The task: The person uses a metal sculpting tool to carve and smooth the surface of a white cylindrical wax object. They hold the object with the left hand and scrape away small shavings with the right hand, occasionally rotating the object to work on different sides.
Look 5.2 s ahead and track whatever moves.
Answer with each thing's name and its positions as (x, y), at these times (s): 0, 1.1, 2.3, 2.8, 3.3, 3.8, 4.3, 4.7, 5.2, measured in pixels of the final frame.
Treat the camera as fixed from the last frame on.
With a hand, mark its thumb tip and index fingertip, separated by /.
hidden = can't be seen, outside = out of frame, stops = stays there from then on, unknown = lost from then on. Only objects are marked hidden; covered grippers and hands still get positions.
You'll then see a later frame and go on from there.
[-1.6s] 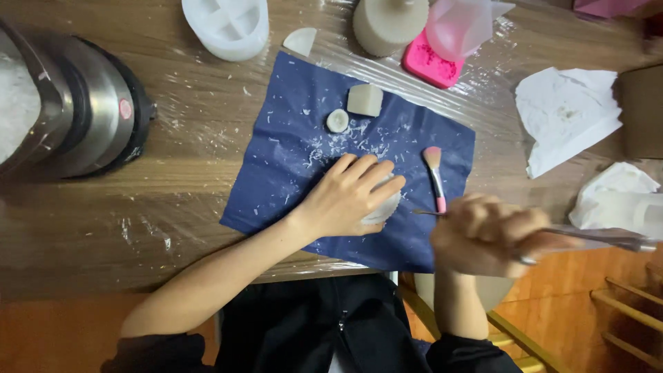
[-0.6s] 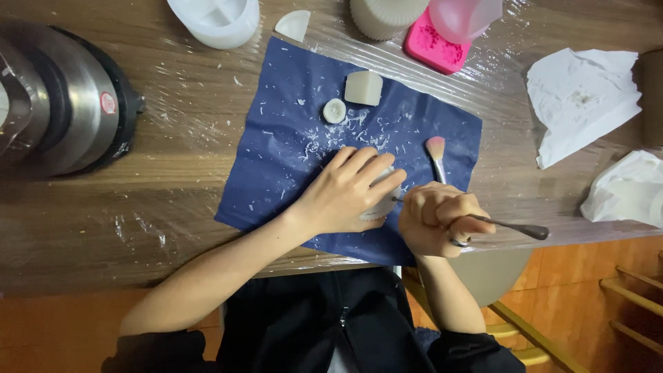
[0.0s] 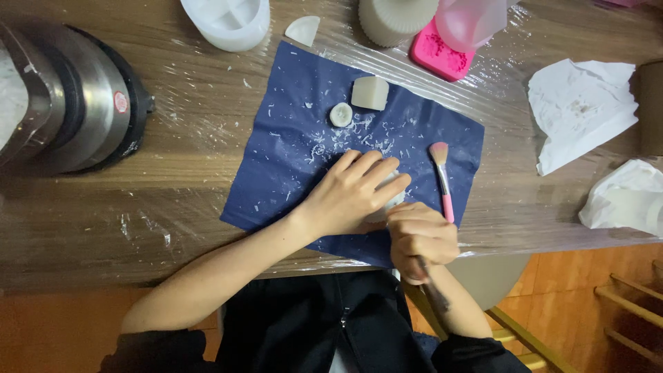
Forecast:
metal sculpting tool: (417, 259) (483, 217) (466, 214) (498, 224) (482, 216) (482, 217) (462, 222) (461, 212) (440, 239)
left hand: (394, 198)/(406, 178) (388, 211)/(407, 178) (391, 211)/(407, 179) (387, 212)/(408, 179) (388, 213)/(409, 178) (388, 213)/(409, 177) (389, 212)/(406, 179) (390, 213)/(406, 179) (402, 208)/(403, 188)
right hand: (425, 270)/(407, 261) (514, 227)/(465, 231) (492, 226)/(447, 228) (533, 239)/(481, 240) (515, 228)/(464, 234) (513, 226)/(462, 231) (489, 239)/(442, 235) (482, 228)/(441, 226) (463, 265)/(431, 259)

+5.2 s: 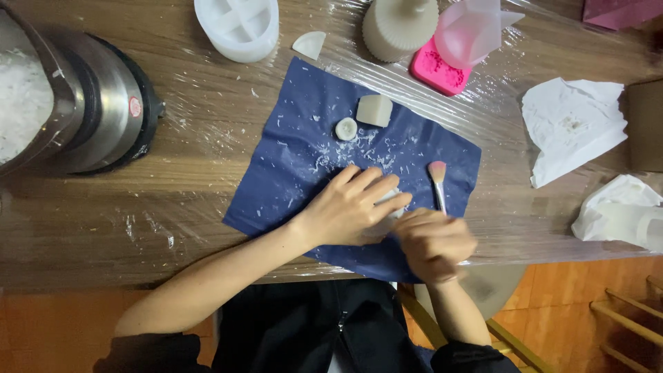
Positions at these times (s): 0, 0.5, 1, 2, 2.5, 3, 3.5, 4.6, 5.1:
white ribbed wax cylinder: (387, 208) (380, 224) (379, 220) stops
metal sculpting tool: (435, 247) (486, 210) (506, 207) (456, 255) (458, 241) (430, 259) (452, 189) (461, 255) (432, 259)
left hand: (399, 217)/(401, 198) (385, 240)/(405, 211) (368, 238)/(404, 208) (383, 233)/(402, 196) (385, 228)/(398, 200) (386, 228)/(396, 204) stops
right hand: (456, 271)/(426, 266) (514, 204)/(476, 233) (571, 196)/(521, 220) (482, 275)/(437, 270) (483, 250)/(442, 256) (448, 279)/(407, 266) (490, 180)/(458, 205) (490, 273)/(443, 271) (447, 279)/(411, 265)

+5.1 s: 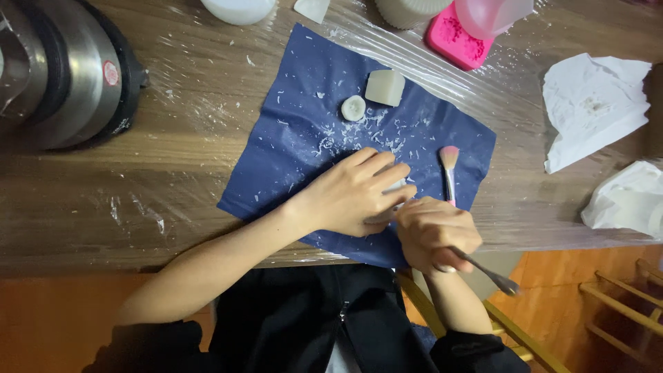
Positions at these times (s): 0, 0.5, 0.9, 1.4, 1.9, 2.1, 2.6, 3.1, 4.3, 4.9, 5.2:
white ribbed wax cylinder: (386, 200) (386, 203) (379, 206) (376, 207) (379, 207) (380, 206) (381, 207) (421, 186) (390, 192) (460, 180) (491, 188)
metal sculpting tool: (449, 249) (532, 299) (523, 279) (471, 249) (470, 237) (468, 238) (457, 240) (492, 142) (461, 131) (582, 153) (618, 174)
left hand: (393, 212)/(402, 189) (394, 200)/(401, 192) (384, 218)/(428, 194) (384, 224)/(407, 185) (381, 223)/(402, 189) (382, 222)/(402, 188) (381, 230)/(403, 190) (412, 232)/(433, 149) (397, 220)/(426, 184) (413, 208)/(412, 180) (377, 270)/(432, 203)
right hand: (467, 273)/(423, 254) (479, 238)/(479, 234) (565, 309)/(497, 281) (504, 276)/(454, 264) (498, 257)/(447, 254) (496, 256)/(447, 252) (482, 256)/(436, 250) (523, 109)/(513, 147) (496, 107)/(482, 138) (626, 144)/(594, 175) outside/(638, 191)

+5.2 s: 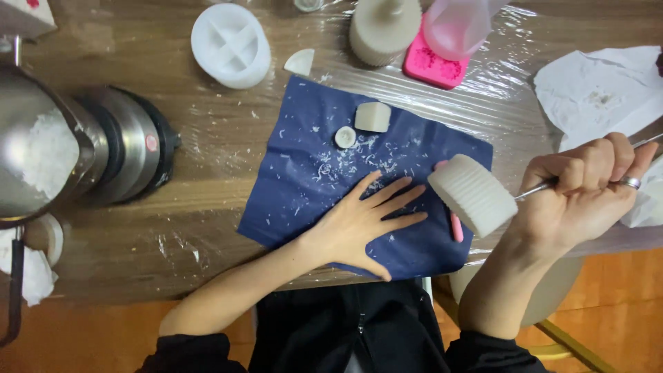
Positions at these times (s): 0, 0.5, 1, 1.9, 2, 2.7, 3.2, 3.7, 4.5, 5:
white ribbed wax cylinder: (472, 195) (455, 190) (408, 156) (326, 150) (328, 150) (323, 174) (341, 160) (374, 173) (383, 173) (382, 173)
metal sculpting tool: (590, 167) (585, 176) (530, 147) (430, 232) (436, 222) (459, 103) (548, 127) (509, 218) (488, 230) (460, 241)
blue cloth mat: (363, 178) (366, 160) (365, 151) stops
left hand: (385, 284)/(427, 214) (417, 239)/(419, 176) (405, 214)/(388, 117) (309, 144)/(337, 104) (312, 144)/(340, 105) (282, 147)/(346, 140) (294, 129)/(346, 113) (387, 227)/(365, 138) (393, 201)/(386, 145) (389, 203)/(397, 138)
right hand: (649, 149)/(612, 181) outside/(602, 196) (603, 165)/(529, 180) (331, 196)/(329, 189) (338, 196)/(336, 189) (442, 100)/(438, 85) (464, 115)/(435, 119) (480, 181)/(458, 165) (445, 231)/(430, 208) (411, 235)/(426, 227)

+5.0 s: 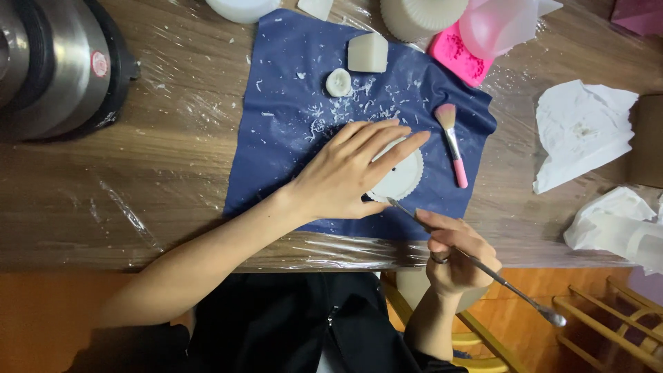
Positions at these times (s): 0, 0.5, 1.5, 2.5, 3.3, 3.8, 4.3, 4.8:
metal sculpting tool: (471, 259) (449, 264) (443, 246) (475, 253) (478, 266) (461, 267) (449, 267) (445, 263)
left hand: (388, 201)/(427, 137) (387, 203)/(417, 141) (384, 198)/(414, 141) (383, 199)/(417, 144) (399, 213)/(419, 142) (391, 208)/(416, 142) stops
right hand: (422, 246)/(431, 237) (397, 238)/(413, 231) (391, 221)/(400, 222) (433, 244)/(428, 229) (439, 254)/(429, 237) (419, 241)/(416, 227) (407, 237)/(406, 228) (403, 227)/(401, 224)

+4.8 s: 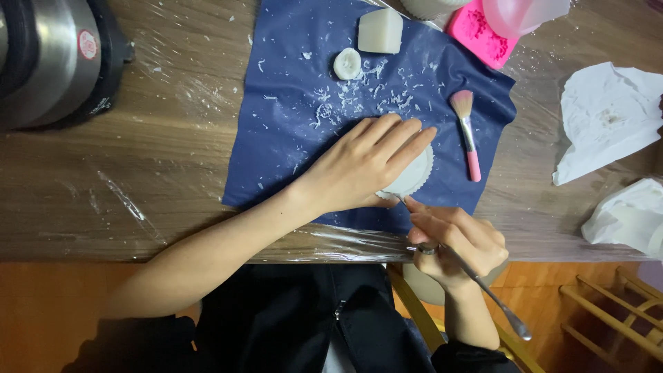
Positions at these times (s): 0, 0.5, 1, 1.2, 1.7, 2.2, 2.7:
white ribbed wax cylinder: (405, 168) (406, 169) (419, 177) (421, 167) (420, 162) (411, 170) (393, 150)
metal sculpting tool: (459, 262) (478, 248) (519, 268) (528, 205) (587, 205) (561, 89) (458, 93)
left hand: (398, 202)/(430, 130) (397, 199)/(429, 133) (422, 205)/(445, 138) (435, 228)/(433, 111) (439, 202)/(433, 107) (419, 242)/(405, 94) (409, 212)/(391, 75)
right hand: (414, 222)/(412, 219) (427, 221)/(420, 216) (484, 263)/(466, 240) (534, 206)/(514, 205) (607, 213)/(638, 195) (554, 97)/(498, 94) (434, 219)/(419, 99)

